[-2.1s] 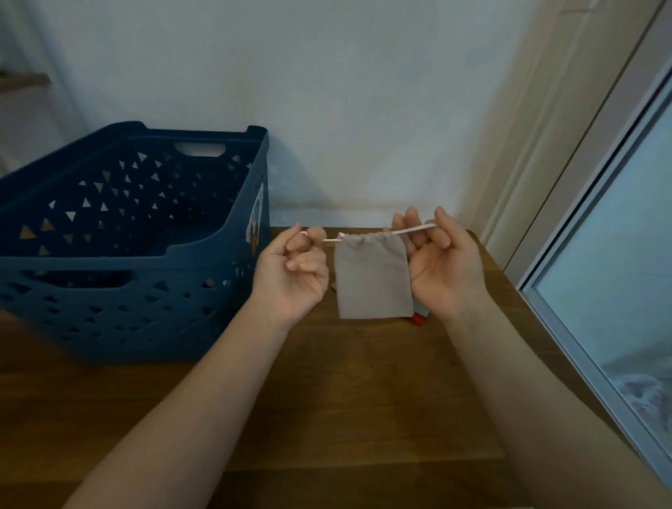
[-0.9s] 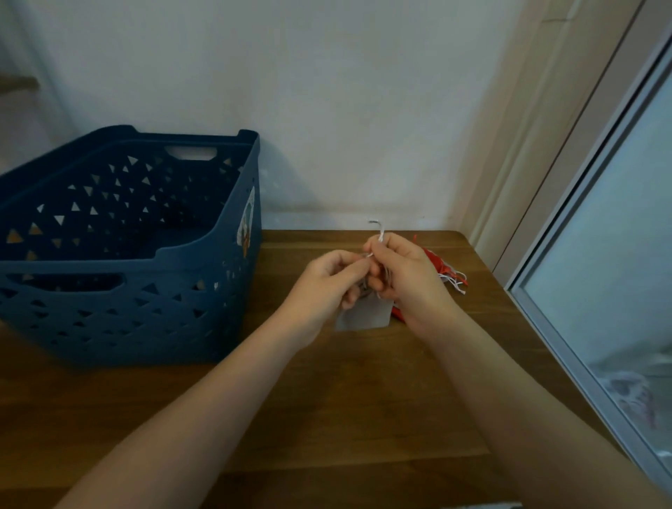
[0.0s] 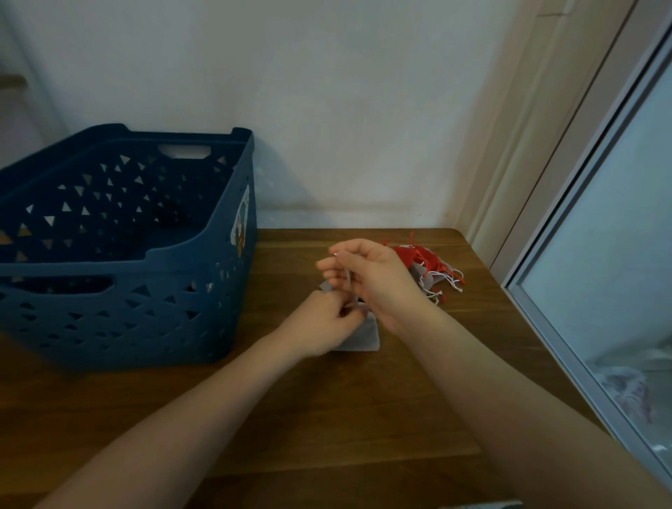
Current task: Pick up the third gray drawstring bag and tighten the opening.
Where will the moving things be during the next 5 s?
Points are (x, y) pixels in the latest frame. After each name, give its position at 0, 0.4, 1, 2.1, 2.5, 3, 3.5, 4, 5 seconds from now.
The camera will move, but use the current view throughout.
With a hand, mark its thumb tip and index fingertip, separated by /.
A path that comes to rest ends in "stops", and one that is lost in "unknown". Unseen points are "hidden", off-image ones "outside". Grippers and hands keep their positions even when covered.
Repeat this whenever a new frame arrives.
light gray drawstring bag: (361, 335) (358, 330) (358, 333) (329, 357) (338, 332) (345, 294) (326, 352) (336, 342) (326, 313)
left hand: (365, 305)/(362, 320) (345, 278)/(343, 309) (339, 282)/(348, 302) (337, 293)/(339, 282) (330, 287)/(329, 282) (319, 282)/(315, 300) (336, 256)/(332, 276) (342, 287)/(350, 299) (326, 275)/(327, 299)
right hand: (336, 254)/(325, 250) (351, 285)/(331, 279) (337, 311)/(337, 317) (341, 297)/(329, 291) (351, 281)/(351, 287) (388, 253)/(392, 268) (328, 289)/(324, 300) (350, 271)/(334, 267) (327, 288)/(316, 248)

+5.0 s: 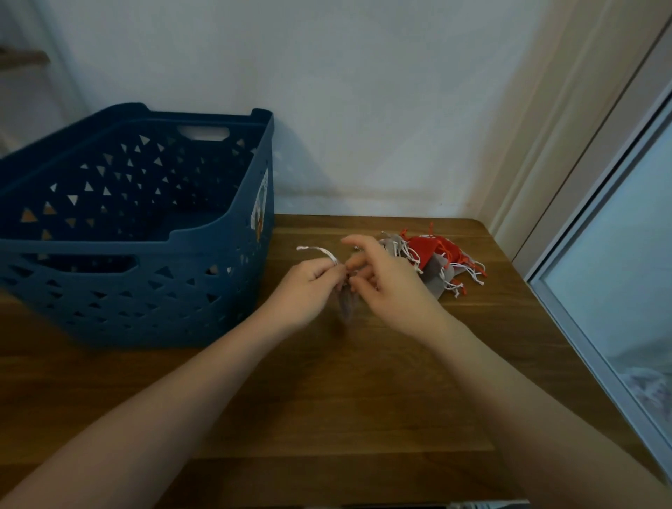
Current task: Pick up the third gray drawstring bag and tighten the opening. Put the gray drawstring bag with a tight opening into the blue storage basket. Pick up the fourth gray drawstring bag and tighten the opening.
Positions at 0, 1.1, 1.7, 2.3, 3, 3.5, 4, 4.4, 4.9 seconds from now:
light gray drawstring bag: (346, 301) (356, 301) (358, 315) (357, 310) (330, 216) (169, 182) (171, 232) (171, 232) hidden
small dark gray drawstring bag: (368, 260) (368, 260) (368, 260) (368, 260) (368, 260) (368, 260) (368, 260) (364, 268) (342, 273)
left hand: (347, 263)/(348, 287) (356, 272)/(363, 265) (361, 266)/(365, 256) (341, 266)/(343, 281) (322, 186)/(330, 183) (240, 137)/(250, 125) (359, 210)/(370, 217) (346, 250)/(352, 233) (329, 250)/(335, 246)
right hand: (348, 276)/(338, 234) (359, 269)/(351, 260) (365, 269)/(354, 276) (383, 270)/(382, 262) (323, 204)/(320, 193) (229, 145)/(216, 150) (373, 244)/(369, 244) (374, 248)/(366, 244) (354, 261)/(350, 271)

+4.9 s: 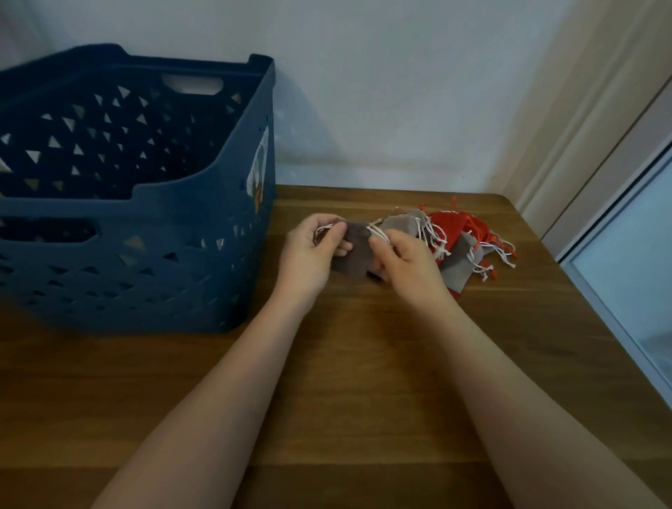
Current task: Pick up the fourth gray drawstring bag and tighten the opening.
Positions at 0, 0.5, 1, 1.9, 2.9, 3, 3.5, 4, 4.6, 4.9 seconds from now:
small dark gray drawstring bag: (356, 251) (366, 259) (364, 284) (357, 290) (373, 287) (374, 289) (373, 292) (378, 283) (384, 304) (377, 299)
left hand: (339, 224)/(346, 219) (324, 230)/(335, 252) (336, 229)/(352, 246) (363, 251)/(378, 255) (375, 253)/(388, 267) (368, 249)/(376, 271) (368, 253)/(374, 271) (358, 252)/(373, 260) (361, 271)/(370, 272) (352, 263)/(360, 262)
right hand: (368, 237)/(363, 249) (406, 223)/(401, 246) (410, 229)/(389, 233) (371, 246)/(361, 254) (363, 247)/(387, 192) (365, 251)/(361, 225) (375, 248)/(368, 243) (365, 262)/(355, 261) (368, 269)/(360, 264) (363, 268)/(360, 258)

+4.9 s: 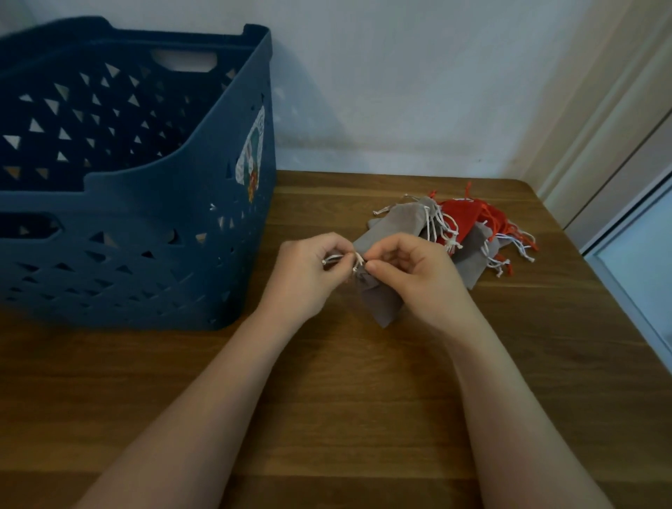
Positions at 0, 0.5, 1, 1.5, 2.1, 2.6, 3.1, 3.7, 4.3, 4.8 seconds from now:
small dark gray drawstring bag: (379, 298) (363, 303) (372, 298) (367, 280) (372, 290) (371, 294) (358, 273) (365, 290) (371, 308) (379, 316)
left hand: (354, 258)/(362, 256) (367, 251)/(370, 247) (366, 255)/(367, 251) (360, 239)/(365, 245) (359, 249)/(353, 258) (340, 231)/(339, 255) (365, 239)/(368, 266) (363, 247)/(374, 263) (371, 263)/(373, 276) (377, 279)/(380, 280)
right hand: (365, 264)/(361, 253) (366, 257)/(352, 249) (371, 257)/(367, 257) (373, 242)/(378, 257) (376, 244)/(373, 260) (400, 231)/(412, 249) (357, 253)/(360, 237) (378, 238)/(356, 233) (364, 249)/(362, 218) (361, 255)/(356, 241)

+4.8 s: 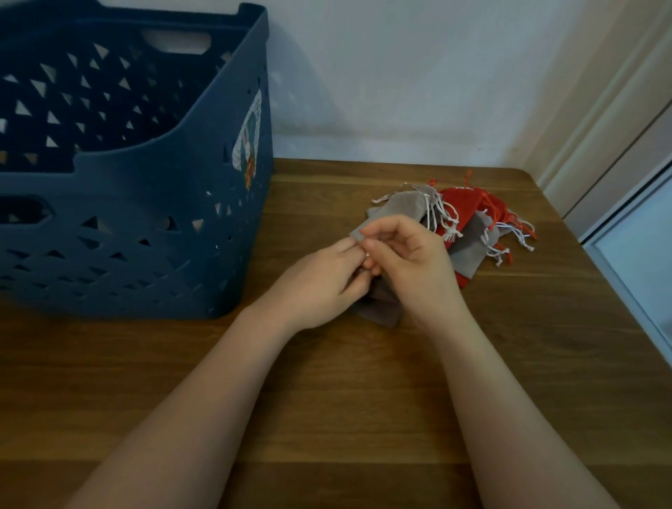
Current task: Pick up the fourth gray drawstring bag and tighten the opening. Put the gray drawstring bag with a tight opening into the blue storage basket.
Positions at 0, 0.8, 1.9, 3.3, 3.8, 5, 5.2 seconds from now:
small dark gray drawstring bag: (379, 304) (368, 290) (356, 276) (370, 278) (357, 283) hidden hidden
light gray drawstring bag: (396, 211) (396, 211) (396, 211) (396, 211) (396, 211) (396, 211) (391, 226)
left hand: (377, 268)/(380, 269) (357, 237)/(367, 256) (361, 242)/(367, 238) (356, 246)/(357, 251) (348, 241)/(348, 247) (283, 122)/(300, 126) (354, 186)/(370, 180)
right hand: (362, 243)/(356, 229) (358, 255)/(356, 247) (365, 241)/(358, 233) (385, 246)/(391, 230) (377, 252)/(389, 241) (356, 133)/(343, 123) (424, 192)/(413, 176)

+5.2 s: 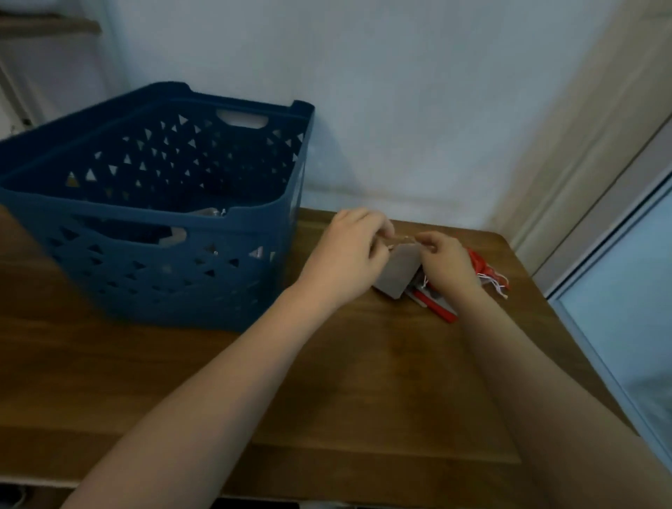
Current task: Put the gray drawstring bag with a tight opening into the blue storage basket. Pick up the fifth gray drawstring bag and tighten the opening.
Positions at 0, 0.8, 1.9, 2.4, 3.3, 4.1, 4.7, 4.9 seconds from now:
light gray drawstring bag: (398, 269) (373, 259) (382, 282) (384, 296) (383, 320) (370, 282) (359, 281) (359, 276)
left hand: (381, 236)/(392, 234) (381, 261)/(367, 223) (339, 259)/(338, 260) (340, 250)/(348, 268) (387, 294)/(386, 295) (392, 303)/(384, 317) (373, 281)/(379, 306) (372, 280)/(377, 303)
right hand: (425, 244)/(416, 232) (399, 259)/(393, 263) (439, 255)/(447, 281) (416, 265)/(400, 272) (388, 276)/(377, 282) (394, 273)/(384, 257) (376, 293)/(371, 293) (372, 298)/(370, 298)

